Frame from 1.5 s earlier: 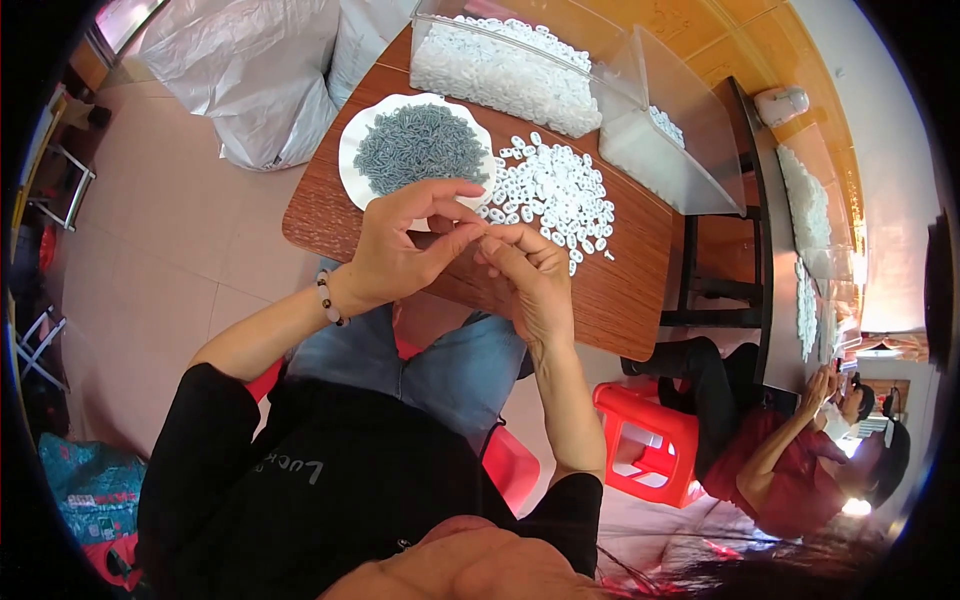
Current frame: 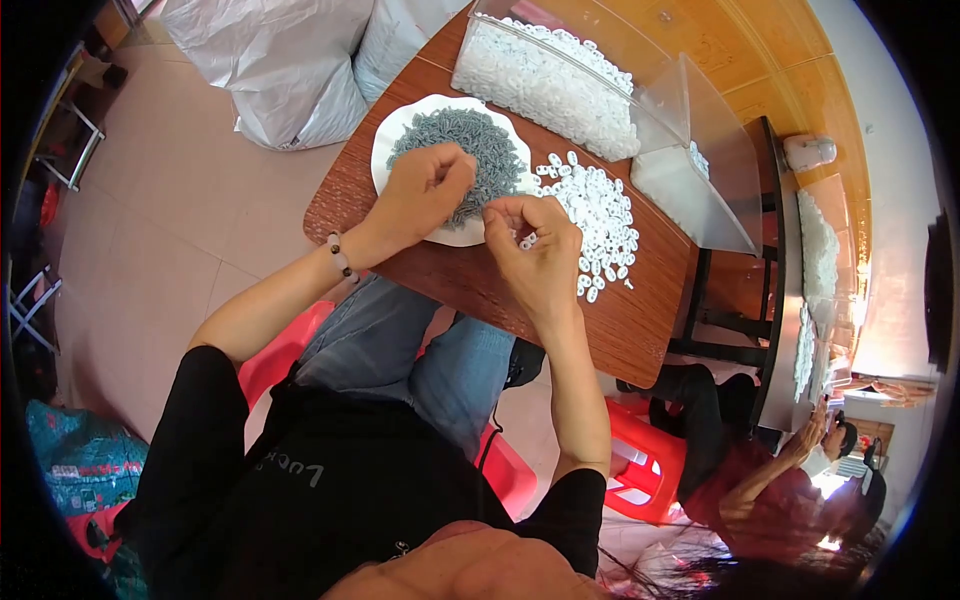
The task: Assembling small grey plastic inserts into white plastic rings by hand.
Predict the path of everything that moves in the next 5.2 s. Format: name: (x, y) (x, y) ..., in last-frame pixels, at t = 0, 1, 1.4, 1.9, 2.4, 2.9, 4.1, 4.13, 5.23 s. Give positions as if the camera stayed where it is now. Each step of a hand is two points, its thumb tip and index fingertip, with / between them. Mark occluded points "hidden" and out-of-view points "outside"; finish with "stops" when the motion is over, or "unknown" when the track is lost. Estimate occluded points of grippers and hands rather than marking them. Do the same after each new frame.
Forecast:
white oval plastic ring: hidden (543, 305) (540, 312) (531, 311) (527, 310) (527, 311) (543, 306) (543, 307) (583, 315)
small grey insert: hidden hidden (535, 311) hidden hidden hidden (540, 307) (540, 307) (578, 308)
left hand: (473, 170)/(466, 189) (530, 295)/(524, 307) (529, 307)/(519, 318) (521, 306)/(513, 313) (522, 306)/(515, 313) (523, 306)/(517, 311) (542, 299)/(538, 303) (542, 300)/(537, 304) (540, 283)/(547, 267)
right hand: (495, 216)/(495, 208) (549, 310)/(548, 300) (548, 316)/(547, 306) (540, 313)/(540, 303) (534, 315)/(534, 306) (533, 315)/(533, 306) (550, 313)/(549, 305) (550, 313)/(549, 305) (585, 322)/(589, 313)

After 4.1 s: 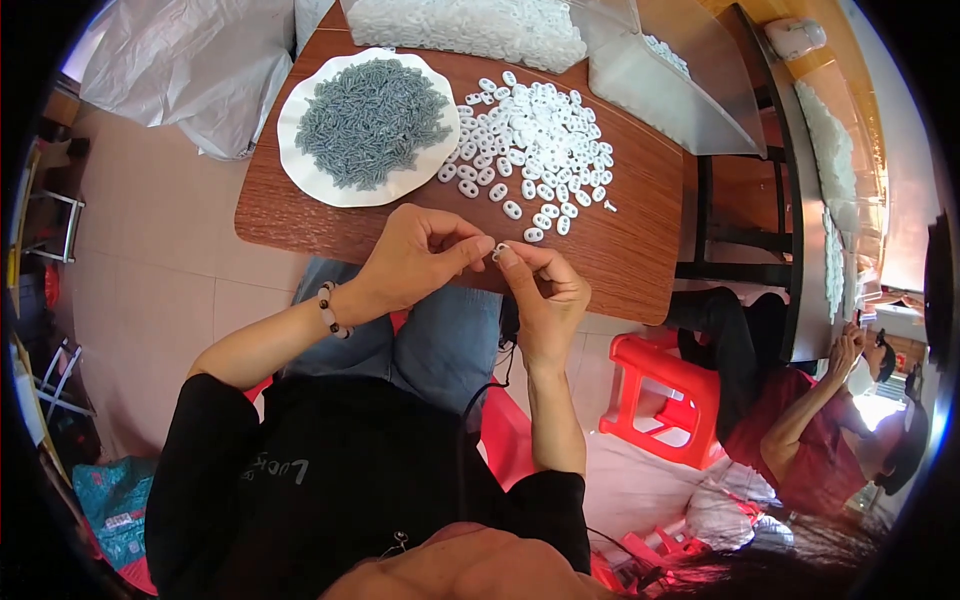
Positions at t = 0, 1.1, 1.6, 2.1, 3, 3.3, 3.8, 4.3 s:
white oval plastic ring: (499, 250) (549, 252) (577, 256) (563, 259) (518, 263) (486, 263) (508, 266) (506, 268)
white oval two-hole plastic piece: hidden hidden hidden (499, 217) hidden hidden (490, 258) (480, 257)
small grey insert: (494, 252) (542, 245) (569, 248) (554, 251) (508, 257) (505, 259) (500, 262) (495, 265)
left hand: (489, 243)/(490, 249) (489, 223)/(494, 204) (513, 205)/(510, 198) (502, 205)/(508, 218) (504, 264)/(508, 273) (484, 259)/(490, 276) (481, 253)/(488, 253) (468, 247)/(479, 258)
right hand: (508, 256)/(507, 247) (553, 259)/(557, 248) (580, 265)/(585, 253) (570, 267)/(572, 254) (527, 271)/(523, 259) (496, 270)/(498, 258) (519, 272)/(516, 262) (514, 271)/(514, 264)

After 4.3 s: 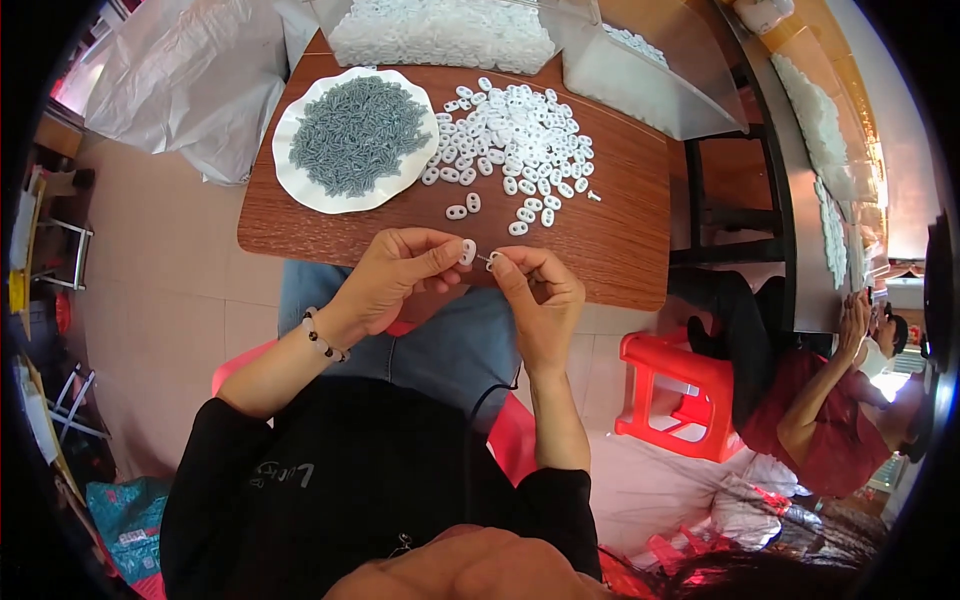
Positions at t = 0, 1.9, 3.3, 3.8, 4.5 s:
white oval plastic ring: (492, 261) (487, 292) (484, 319) (483, 317) (478, 310)
white oval two-hole plastic piece: (466, 252) (478, 289) (480, 314) (479, 312) (476, 305)
left hand: (453, 243)/(466, 254) (473, 276)/(478, 290) (474, 306)/(477, 323) stops
right hand: (500, 263)/(499, 256) (474, 306)/(483, 256) (475, 344)/(469, 285) (470, 341)/(469, 283) (463, 325)/(464, 278)

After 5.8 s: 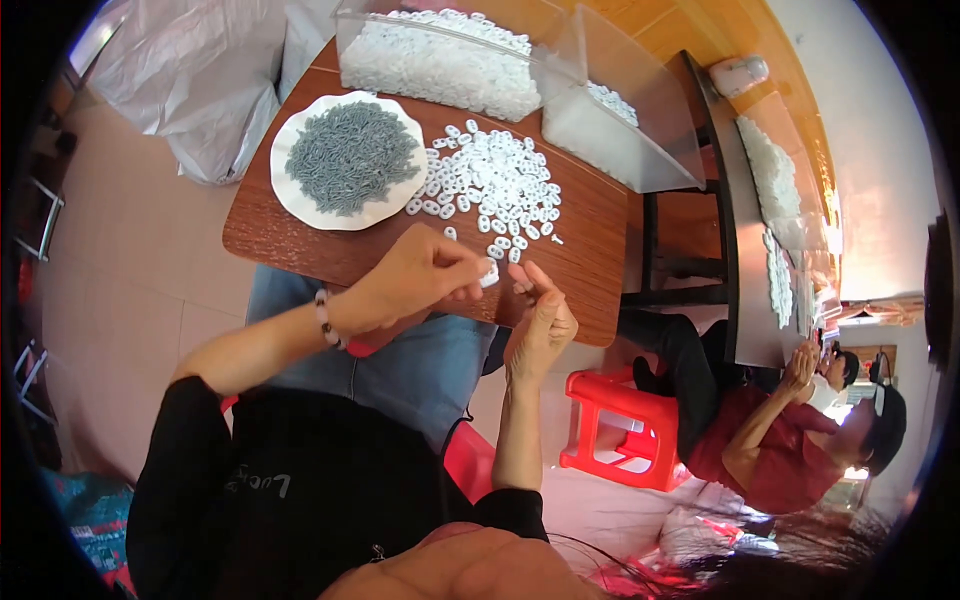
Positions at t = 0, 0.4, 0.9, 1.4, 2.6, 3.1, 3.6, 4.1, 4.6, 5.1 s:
white oval two-hole plastic piece: hidden hidden hidden hidden (475, 286) (417, 298) (407, 301) (406, 285) stops
left hand: (490, 265)/(485, 289) (639, 103)/(617, 103) (599, 121)/(596, 113) (480, 211)/(484, 199) (471, 294)/(472, 288) (414, 302)/(425, 299) (400, 293)/(415, 295) (402, 286)/(415, 287) stops
right hand: (556, 295)/(530, 267) (549, 274)/(528, 259) (543, 269)/(524, 258) (538, 267)/(521, 258) (471, 301)/(483, 273) (426, 312)/(427, 295) (412, 310)/(415, 291) (414, 298)/(412, 274) (438, 180)/(439, 169) (432, 156)/(430, 147)

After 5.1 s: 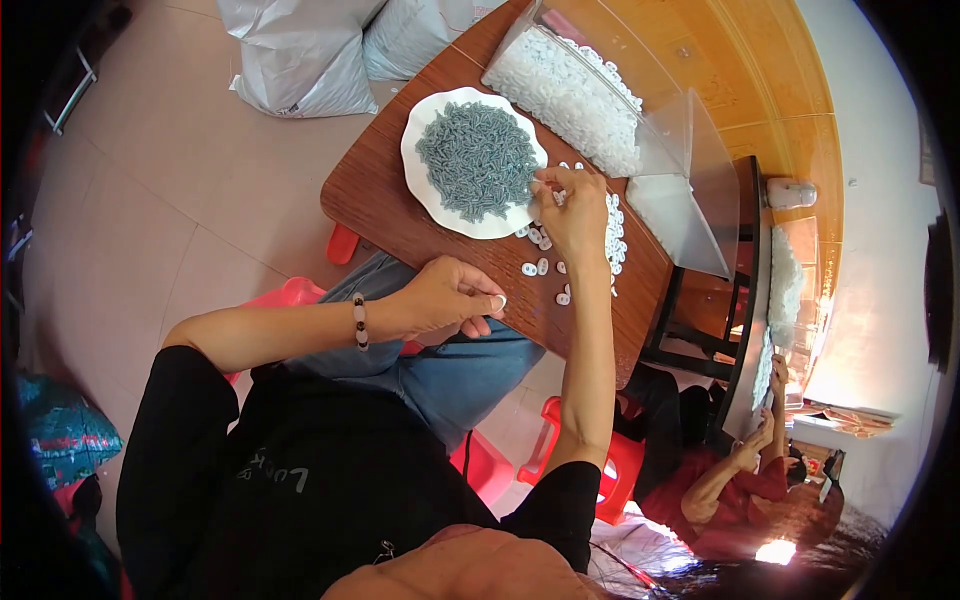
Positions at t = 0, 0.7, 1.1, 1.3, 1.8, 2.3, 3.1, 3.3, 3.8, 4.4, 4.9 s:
white oval plastic ring: hidden hidden hidden hidden hidden hidden hidden hidden hidden (596, 258) (571, 301)
small grey insert: hidden (515, 181) (518, 187) (540, 203) (510, 325) (498, 325) stops
left hand: (502, 303)/(501, 304) (502, 302)/(500, 303) (502, 305)/(500, 306) (506, 306)/(505, 307) (506, 329)/(500, 335) (494, 325)/(487, 328) (497, 311)/(487, 318) (498, 311)/(488, 318) (498, 310)/(487, 319) (497, 308)/(487, 317) (499, 317)/(494, 323)
right hand: (545, 186)/(545, 177) (523, 188)/(529, 183) (529, 185)/(528, 188) (551, 199)/(546, 204) (519, 332)/(523, 329) (506, 334)/(517, 331) (578, 256)/(578, 241) (585, 260)/(586, 247) (570, 251)/(574, 241) (589, 259)/(587, 255) (580, 299)/(576, 294)

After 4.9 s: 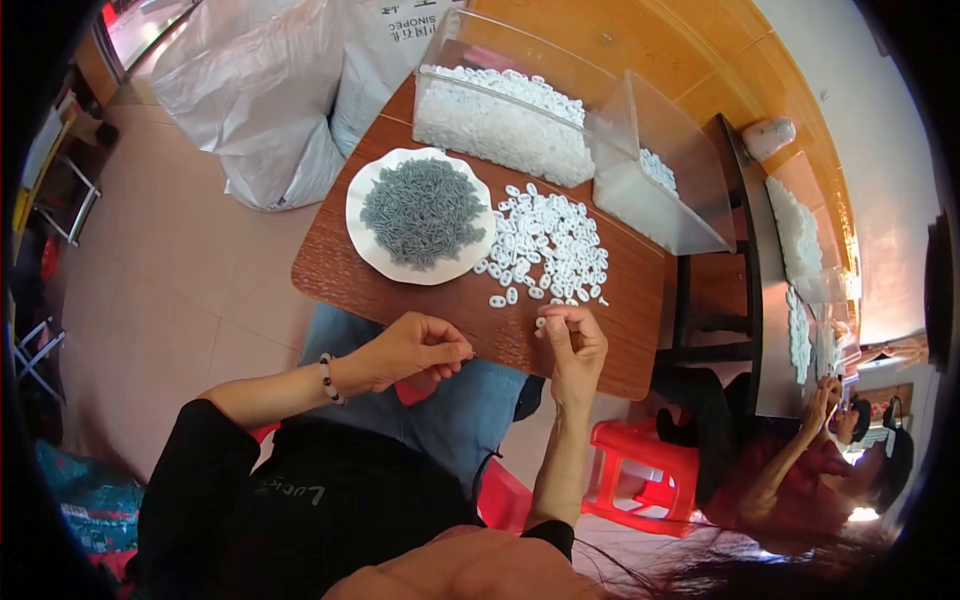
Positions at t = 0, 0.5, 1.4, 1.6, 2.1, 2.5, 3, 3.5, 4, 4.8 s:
white oval plastic ring: (542, 321) (521, 326) (480, 335) (478, 336) (474, 335) stops
small grey insert: (473, 355) (471, 351) (469, 339) (469, 338) stops
left hand: (469, 353)/(469, 359) (467, 349)/(467, 354) (463, 337)/(462, 341) unknown
right hand: (549, 317)/(547, 312) (523, 326)/(518, 310) (486, 340)/(484, 328) (484, 339)/(484, 332) (482, 338)/(482, 332) stops

